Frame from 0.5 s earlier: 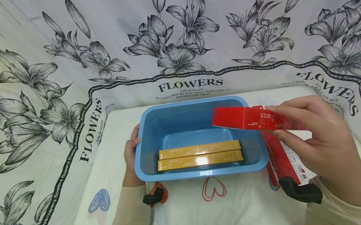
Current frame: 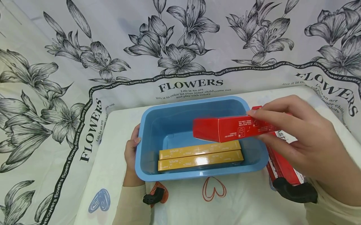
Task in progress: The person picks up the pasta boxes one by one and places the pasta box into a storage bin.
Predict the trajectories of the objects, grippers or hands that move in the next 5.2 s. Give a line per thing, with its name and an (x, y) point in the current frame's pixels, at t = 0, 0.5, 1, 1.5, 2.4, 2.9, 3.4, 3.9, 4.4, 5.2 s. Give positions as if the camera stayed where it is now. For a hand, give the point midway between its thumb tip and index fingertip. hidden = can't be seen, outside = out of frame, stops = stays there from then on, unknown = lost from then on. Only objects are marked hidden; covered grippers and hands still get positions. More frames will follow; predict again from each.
red and white pasta box: (240, 128) (222, 136) (208, 137) (195, 133) (184, 122) (181, 121) (177, 119) (183, 123) (183, 130) (183, 135)
right hand: (251, 126) (234, 134) (220, 134) (206, 132) (185, 124) (173, 121) (166, 119) (170, 124) (172, 131) (175, 135)

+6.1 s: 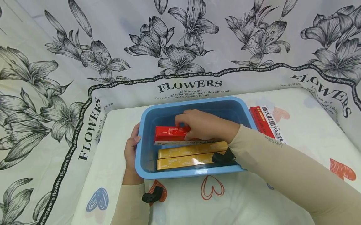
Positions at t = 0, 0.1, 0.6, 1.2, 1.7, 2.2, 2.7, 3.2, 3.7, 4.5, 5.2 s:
red and white pasta box: (185, 134) (185, 134) (186, 135) (196, 140) stops
right hand: (176, 135) (177, 136) (178, 136) (178, 135) (175, 134) (172, 130) (168, 120) (172, 107) (176, 101) (196, 89) (228, 93)

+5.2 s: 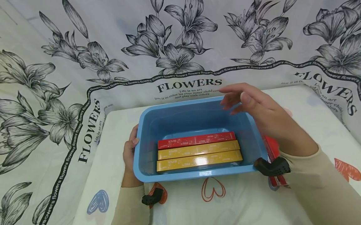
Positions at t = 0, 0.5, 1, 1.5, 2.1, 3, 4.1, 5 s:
right hand: (226, 94) (253, 93) (276, 94) (285, 99) (289, 99) (283, 104) (283, 112) (278, 119)

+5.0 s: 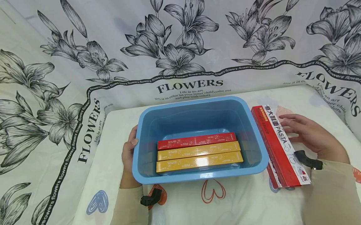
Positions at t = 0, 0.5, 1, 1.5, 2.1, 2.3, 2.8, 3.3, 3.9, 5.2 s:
red and white pasta box: (280, 144) (280, 144) (279, 144) (280, 144) (281, 141) (281, 140) (283, 134) (286, 131) (288, 128) (292, 122)
right hand: (280, 120) (277, 122) (275, 126) (276, 127) (277, 124) (278, 123) (283, 117) (288, 112) (293, 108) (303, 105)

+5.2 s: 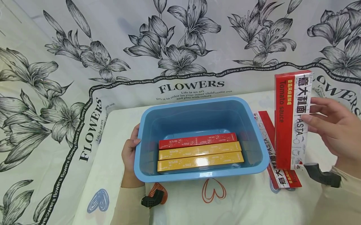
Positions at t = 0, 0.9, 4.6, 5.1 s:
red and white pasta box: (293, 122) (306, 111) hidden hidden
right hand: (304, 106) (319, 101) unknown

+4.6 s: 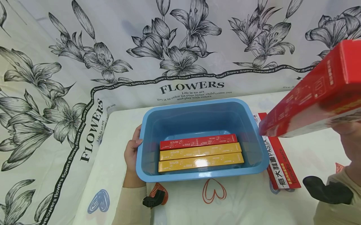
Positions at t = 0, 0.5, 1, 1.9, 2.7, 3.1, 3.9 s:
red and white pasta box: hidden hidden hidden (208, 127) (198, 136) (195, 142) (192, 152)

